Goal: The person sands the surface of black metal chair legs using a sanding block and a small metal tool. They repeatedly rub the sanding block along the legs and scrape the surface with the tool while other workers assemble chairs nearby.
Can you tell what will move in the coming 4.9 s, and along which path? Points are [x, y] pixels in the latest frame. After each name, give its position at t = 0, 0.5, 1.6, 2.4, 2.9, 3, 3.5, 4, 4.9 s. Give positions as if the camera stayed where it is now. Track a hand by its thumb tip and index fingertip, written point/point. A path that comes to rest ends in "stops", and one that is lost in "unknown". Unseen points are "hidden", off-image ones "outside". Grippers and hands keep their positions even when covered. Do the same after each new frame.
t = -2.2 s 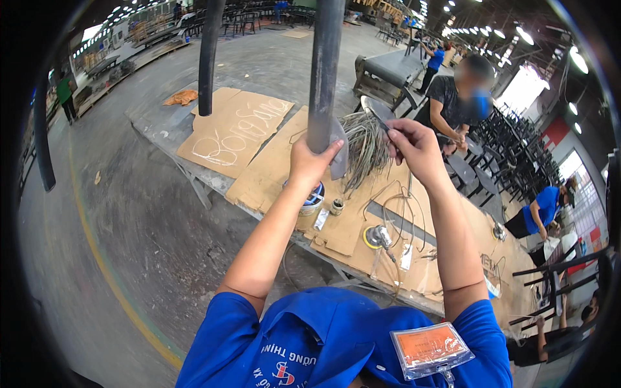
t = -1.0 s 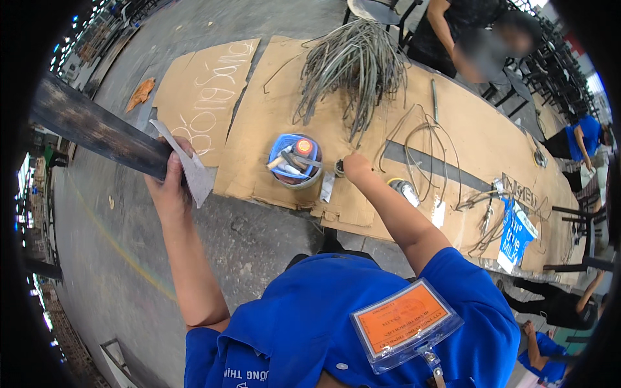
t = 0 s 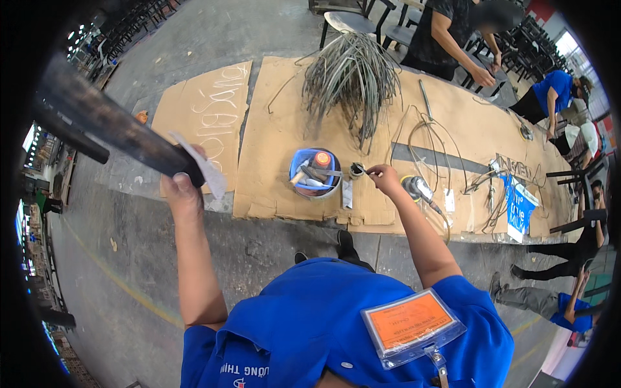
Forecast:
black chair with scuffed legs: [112, 121] [156, 82] [248, 32] [237, 32] [221, 41] [214, 36] [184, 47] [172, 46] [147, 37]
gray folded sandpaper: [207, 171] [242, 145] [309, 136] [298, 135] [278, 134] [273, 134] [253, 157] [239, 143] [227, 147]
small metal scraping tool: [363, 171] [346, 192] [265, 137] [251, 153] [243, 171] [229, 182] [195, 165] [216, 185] [193, 187]
left hand: [177, 175]/[189, 145] [177, 164]/[224, 136] [243, 133]/[275, 115] [241, 141]/[268, 114] [226, 145]/[250, 118] [223, 147]/[248, 119] [201, 160]/[232, 127] [191, 163]/[224, 126] [179, 163]/[211, 127]
right hand: [370, 176]/[368, 172] [365, 205]/[355, 188] [328, 165]/[270, 142] [316, 181]/[256, 163] [295, 194]/[244, 178] [283, 200]/[228, 184] [247, 192]/[204, 170] [259, 206]/[216, 191] [234, 192]/[198, 181]

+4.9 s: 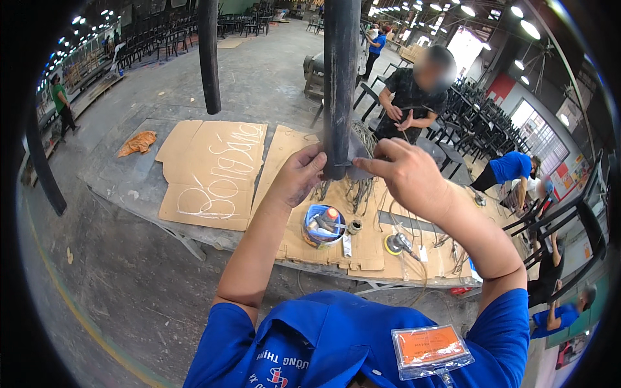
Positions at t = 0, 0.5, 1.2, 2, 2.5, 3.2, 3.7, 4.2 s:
black chair with scuffed legs: [341, 73] [327, 71] [327, 66] [311, 54] [300, 47] [210, 72] [182, 50] [190, 21]
gray folded sandpaper: [358, 155] [358, 159] [356, 161] [350, 154] [338, 152] [262, 129] [249, 126] [234, 139]
small metal scraping tool: [351, 164] [349, 133] [355, 133] [335, 133] [372, 174] [389, 195] hidden hidden
left hand: [323, 153]/[336, 145] [319, 150]/[333, 143] [320, 149]/[336, 139] [308, 142]/[324, 133] [300, 139]/[317, 131] [224, 138]/[242, 128] [213, 135]/[229, 128] [201, 147]/[220, 138]
right hand: [390, 166]/[362, 160] [386, 156]/[362, 142] [374, 158]/[364, 136] [374, 155]/[350, 134] [358, 142]/[343, 121] [390, 176]/[387, 181] [371, 175]/[372, 174] [232, 153]/[212, 126]

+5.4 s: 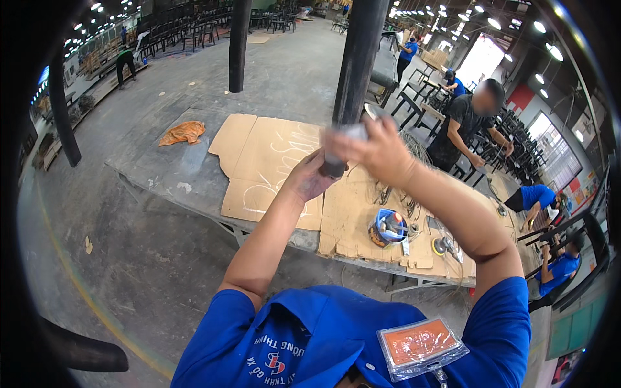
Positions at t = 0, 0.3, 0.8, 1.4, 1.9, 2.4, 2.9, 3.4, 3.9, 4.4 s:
black chair with scuffed legs: [359, 58] [353, 55] [367, 45] [355, 32] [338, 37] [334, 20] [320, 3] [316, 28] [324, 26] [316, 20]
gray folded sandpaper: [347, 139] [344, 167] [354, 131] [340, 154] [332, 132] [336, 97] [314, 89] [309, 144] [315, 126] [322, 79]
left hand: [320, 153]/[340, 149] [319, 145]/[338, 142] [325, 141]/[341, 137] [313, 140]/[333, 133] [301, 137]/[320, 133] [300, 141]/[317, 133] [288, 141]/[307, 135] [283, 143]/[304, 136] [287, 139]/[308, 133] [284, 144]/[305, 136]
right hand: [363, 146]/[327, 141] [354, 172]/[319, 166] [365, 152]/[333, 138] [352, 161]/[318, 151] [356, 144]/[311, 139] [359, 119]/[321, 101] [330, 119]/[287, 112] [321, 158]/[284, 155] [332, 138]/[289, 140] [343, 109]/[292, 98]

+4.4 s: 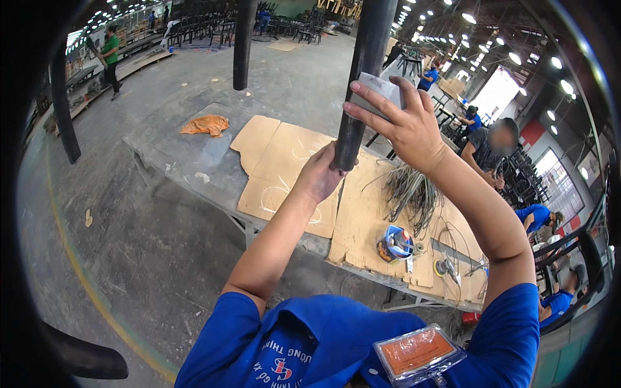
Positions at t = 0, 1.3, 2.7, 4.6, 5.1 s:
black chair with scuffed legs: [374, 44] [349, 56] [325, 30] [311, 53] [366, 52]
gray folded sandpaper: [376, 96] [346, 134] [324, 172] [347, 119] [390, 128]
left hand: [329, 147]/[347, 143] [310, 138]/[330, 135] [288, 139]/[307, 134] [326, 155]/[292, 125] [360, 150]/[345, 89]
right hand: [389, 125]/[351, 107] [356, 150]/[322, 150] [340, 187]/[303, 180] [321, 153]/[316, 118] [367, 165]/[353, 127]

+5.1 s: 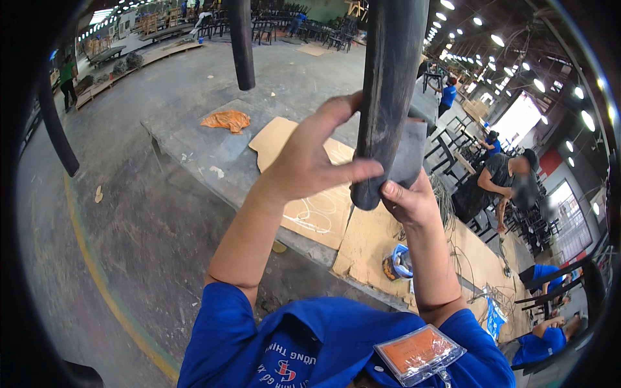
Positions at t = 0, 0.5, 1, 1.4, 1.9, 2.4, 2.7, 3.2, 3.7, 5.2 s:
black chair with scuffed legs: [393, 68] [374, 23] outside hidden hidden hidden hidden hidden hidden hidden
gray folded sandpaper: [409, 150] [392, 156] [287, 171] [231, 216] [248, 228] [273, 226] [271, 227] [268, 238] [262, 240] [77, 166]
left hand: [376, 171]/[368, 105] [356, 47]/[351, 76] [231, 104]/[214, 62] [173, 233]/[112, 225] [87, 316]/[71, 324] [69, 331]/[58, 327] unknown
right hand: [382, 186]/[373, 145] [363, 194]/[358, 144] [267, 214]/[260, 161] [232, 241]/[218, 216] [253, 248]/[241, 228] [270, 227]/[261, 218] [269, 230]/[263, 221] [265, 244]/[260, 236] [260, 246]/[256, 238] [92, 189]/[67, 138]

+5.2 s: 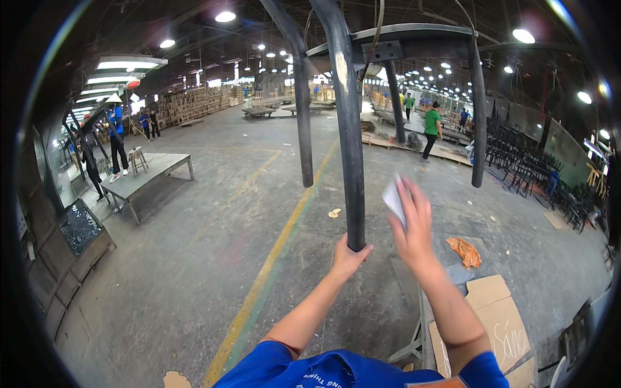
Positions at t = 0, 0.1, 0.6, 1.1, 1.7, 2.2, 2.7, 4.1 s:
black chair with scuffed legs: [374, 53] [372, 50] [328, 60] [331, 58] [326, 55] [322, 54] [343, 181] hidden
gray folded sandpaper: [394, 201] [367, 140] [321, 49] [324, 88] hidden hidden hidden outside
left hand: [371, 246]/[362, 240] [373, 247]/[363, 241] [355, 243]/[340, 232] [349, 245]/[332, 236] [345, 239]/[333, 234] [348, 248]/[342, 237] [360, 235]/[361, 230] outside
right hand: [390, 218]/[400, 184] [360, 155]/[375, 117] [320, 61]/[328, 38] [326, 108]/[332, 77] [408, 339]/[409, 335] outside outside outside

